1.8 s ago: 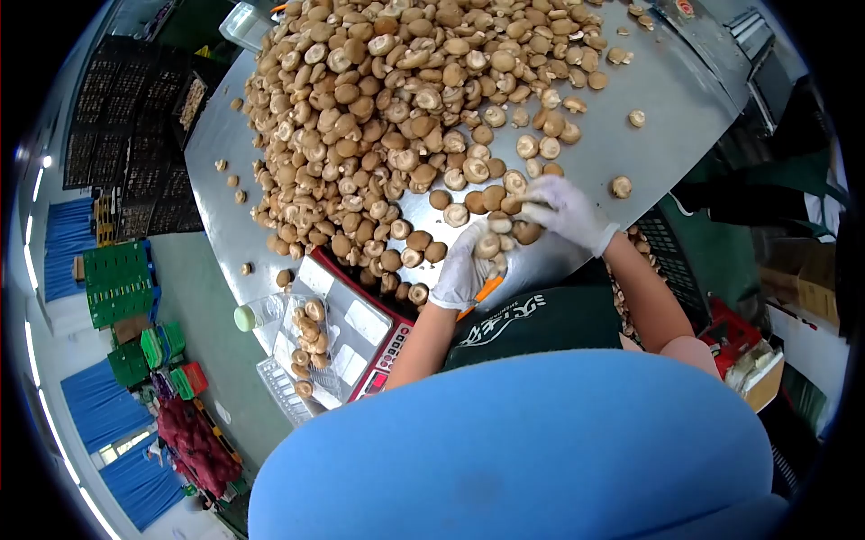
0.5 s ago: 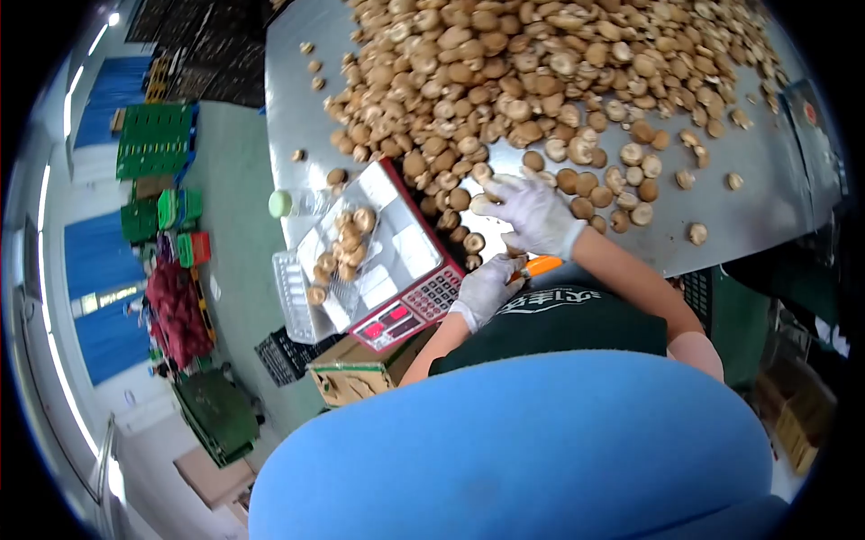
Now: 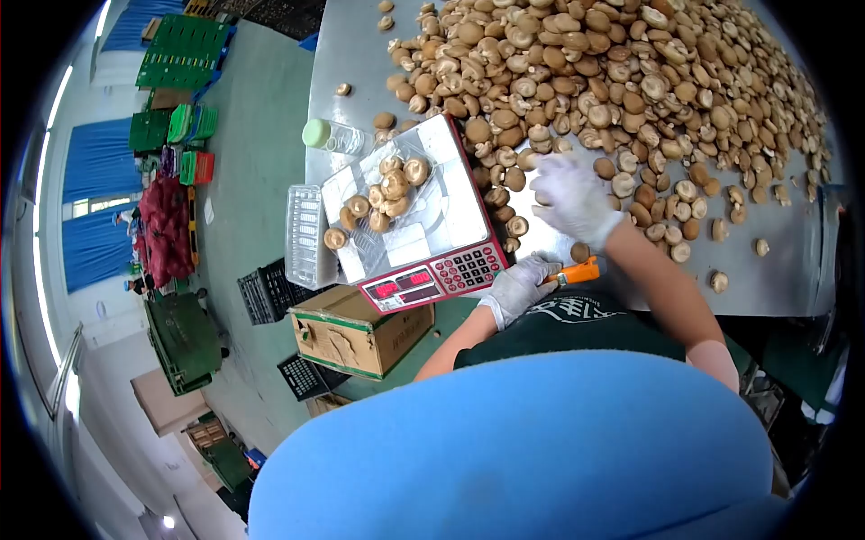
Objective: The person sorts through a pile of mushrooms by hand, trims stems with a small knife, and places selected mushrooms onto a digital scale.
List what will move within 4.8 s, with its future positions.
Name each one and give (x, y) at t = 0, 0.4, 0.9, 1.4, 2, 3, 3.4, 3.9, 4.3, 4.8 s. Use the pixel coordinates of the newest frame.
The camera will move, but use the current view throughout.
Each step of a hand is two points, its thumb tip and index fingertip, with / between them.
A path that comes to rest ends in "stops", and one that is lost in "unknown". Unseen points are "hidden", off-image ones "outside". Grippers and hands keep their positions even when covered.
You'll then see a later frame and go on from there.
orange utility knife: (577, 273) (577, 273) (577, 273) (555, 277) (603, 231) (600, 253) (606, 240) (580, 263) (593, 254) (586, 256)
handful of brown mushrooms: hidden hidden hidden (538, 218) (528, 233) (536, 240) (535, 252) (536, 243) (459, 245) (469, 254)
left hand: (556, 285)/(560, 267) (559, 274)/(561, 261) (535, 197)/(533, 184) (531, 216)/(538, 186) (509, 231)/(522, 199) (555, 255)/(534, 220) (551, 248)/(532, 230) (543, 247)/(543, 249) (482, 227)/(462, 232) (483, 254)/(463, 223)
right hand: (541, 210)/(534, 188) (514, 201)/(505, 185) (596, 212)/(594, 201) (573, 272)/(573, 265) (608, 252)/(614, 233) (593, 265)/(595, 248) (589, 261)/(591, 246) (566, 287)/(564, 275) (588, 272)/(591, 269) (504, 258)/(503, 239)

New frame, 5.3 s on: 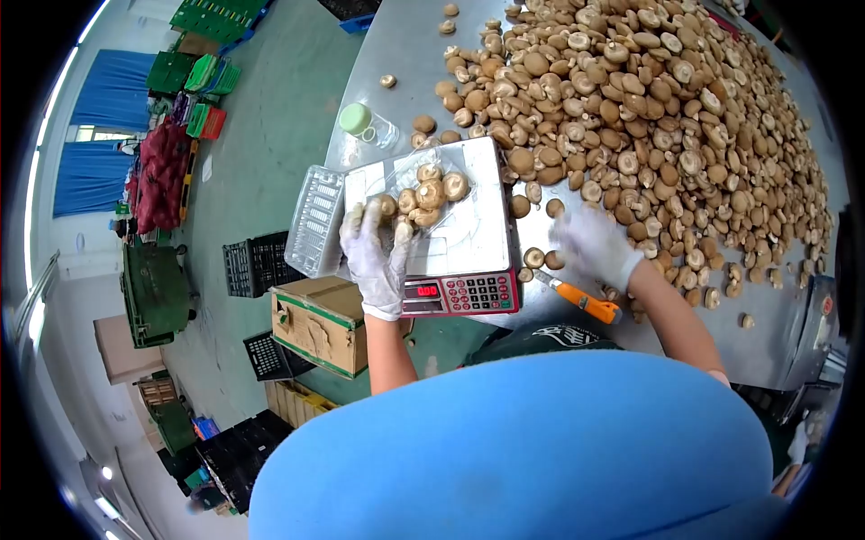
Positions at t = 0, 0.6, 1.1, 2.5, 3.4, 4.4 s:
left hand: (401, 227)/(377, 204) (483, 206)/(478, 174) (503, 161)/(483, 138) (507, 154)/(508, 110) (641, 235)/(635, 176) (591, 252)/(591, 229)
right hand: (564, 247)/(557, 235) (564, 188)/(552, 166) (655, 168)/(632, 154) (708, 337)/(701, 330) (643, 236)/(654, 205) (708, 275)/(716, 246)

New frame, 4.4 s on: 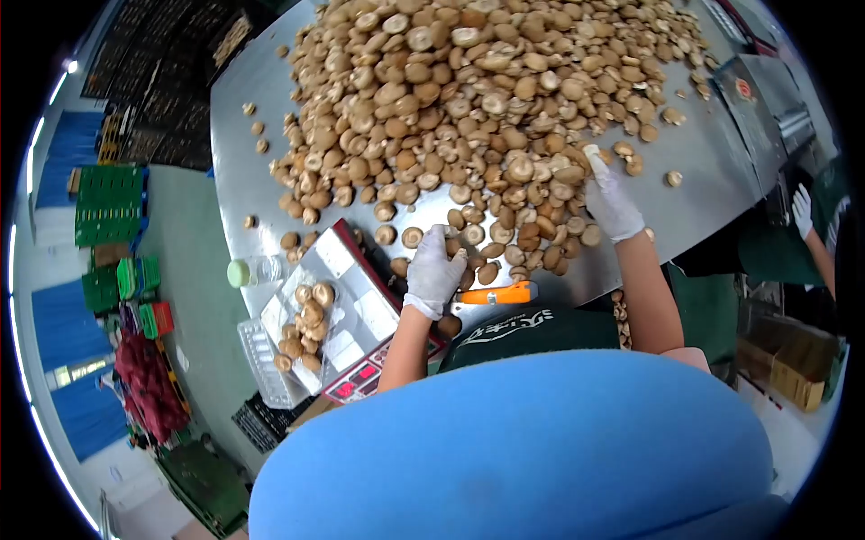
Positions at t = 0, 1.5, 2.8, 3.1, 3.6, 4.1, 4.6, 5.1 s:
handful of brown mushrooms: (454, 250) (489, 242) (486, 304) (471, 283) (476, 249) (469, 264) (447, 258) (322, 334)
large brown mushroom: hidden hidden hidden (549, 158) (526, 190) (516, 165) (480, 212) (374, 271)
left hand: (460, 252)/(447, 234) (502, 256)/(483, 215) (476, 300)/(498, 286) (463, 283)/(482, 255) (482, 248)/(477, 215) (481, 266)/(478, 243) (470, 265)/(452, 233) (345, 331)/(313, 323)
right hand: (592, 178)/(576, 148) (570, 218)/(568, 201) (538, 195)/(532, 187) (547, 164)/(530, 142) (532, 197)/(512, 171) (507, 172)/(514, 149) (493, 198)/(458, 193) (374, 281)/(358, 268)

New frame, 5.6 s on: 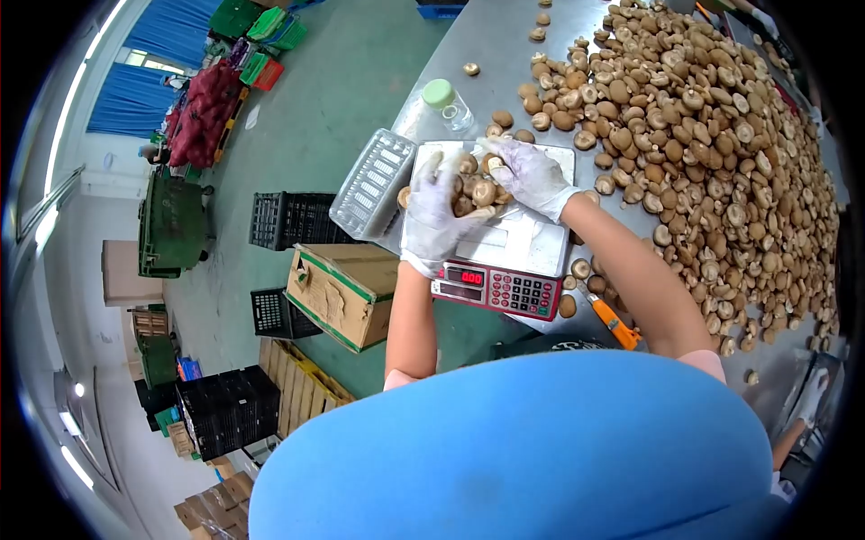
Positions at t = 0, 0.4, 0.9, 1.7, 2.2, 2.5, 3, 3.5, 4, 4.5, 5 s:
orange utility knife: (615, 324) (615, 324) (615, 324) (615, 324) (615, 324) (615, 324) (615, 324) (615, 324) (610, 341) (548, 343) (606, 338)
left hand: (489, 213)/(461, 158) (454, 211)/(434, 185) (611, 251)/(622, 224) (680, 284)/(686, 264) (672, 338)/(694, 303) (671, 331)/(689, 302) (654, 305)/(677, 266) (599, 320)/(616, 312) (587, 335)/(602, 321) (513, 355)/(531, 333) (592, 322)/(594, 313)
right hand: (492, 166)/(483, 141) (569, 221)/(569, 195) (711, 279)/(718, 259) (732, 322)/(726, 310) (697, 330)/(701, 317) (694, 320)/(712, 298) (708, 349)/(717, 336) (713, 356)/(723, 347) (686, 340)/(697, 323) (565, 302)/(563, 290) (668, 300)/(668, 299)

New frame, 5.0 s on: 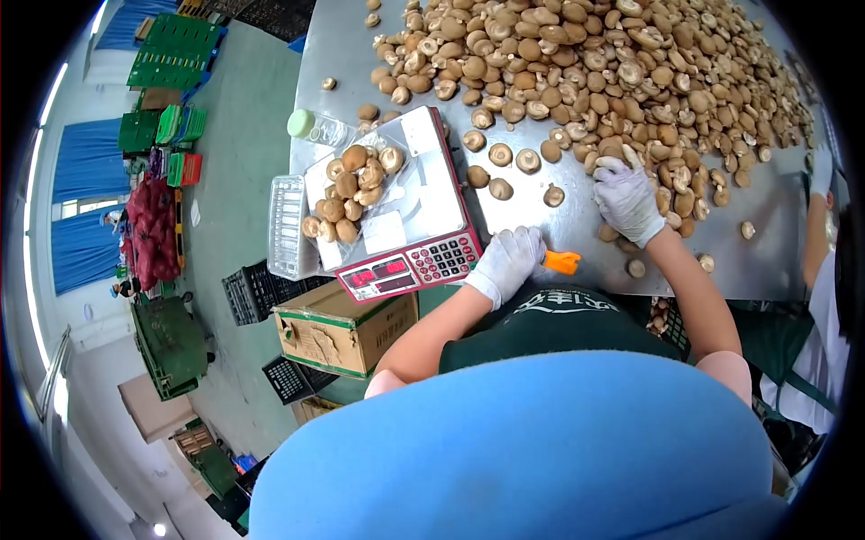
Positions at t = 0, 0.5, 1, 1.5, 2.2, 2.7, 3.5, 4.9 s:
orange utility knife: (556, 262) (536, 253) stops
handful of brown mushrooms: hidden hidden (523, 195) (521, 222) (514, 197) (551, 193) (601, 191) (483, 200)
small bunch of pale mushrooms: hidden hidden hidden hidden (550, 184) (642, 202) (684, 211) (619, 218)
left hand: (530, 253)/(528, 243) (518, 193)/(516, 176) (527, 202)/(516, 185) (527, 238)/(534, 213) (534, 194)/(530, 189) (505, 156)/(508, 148) (601, 192)/(611, 184) (499, 210)/(493, 172)
right hand: (601, 193)/(601, 192) (641, 164)/(646, 156) (683, 163)/(699, 148) (546, 157)/(537, 138) (553, 180)/(535, 172) (642, 196)/(629, 184) (678, 210)/(683, 189) (635, 193)/(609, 202)

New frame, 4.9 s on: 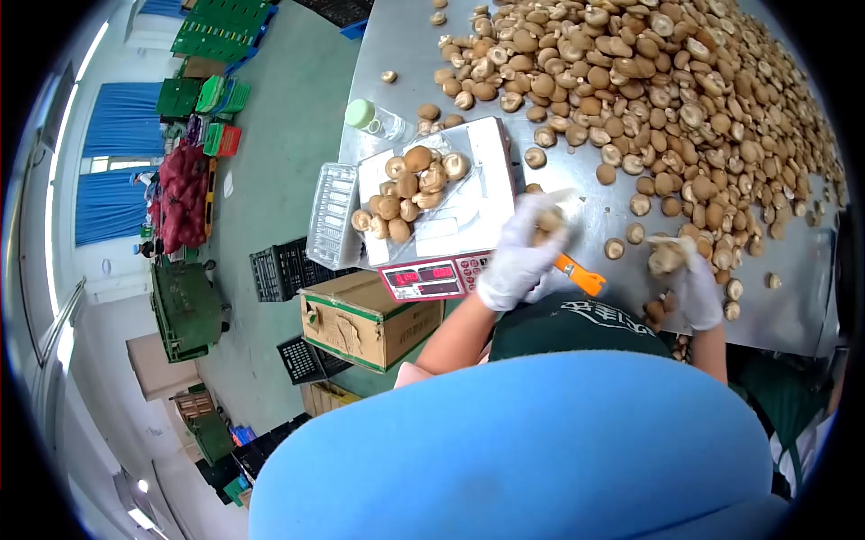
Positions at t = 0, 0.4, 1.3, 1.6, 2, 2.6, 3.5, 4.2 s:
handful of brown mushrooms: (547, 224) (384, 207) (423, 188) (459, 174) (659, 217) (647, 238) (645, 227) hidden
small bunch of pale mushrooms: (665, 258) (734, 322) (697, 284) (678, 292) (684, 324) hidden hidden hidden
left hand: (561, 236)/(560, 198) (397, 200)/(376, 177) (435, 182)/(411, 159) (478, 194)/(467, 169) (664, 229)/(678, 208) (643, 251)/(667, 221) (643, 251)/(659, 194) (663, 301)/(689, 306)
right hand: (684, 237)/(658, 241) (754, 308)/(728, 313) (697, 291)/(696, 282) (678, 287)/(675, 279) (691, 311)/(677, 322) (707, 260)/(713, 246) (767, 299)/(754, 280) (754, 277)/(757, 270)

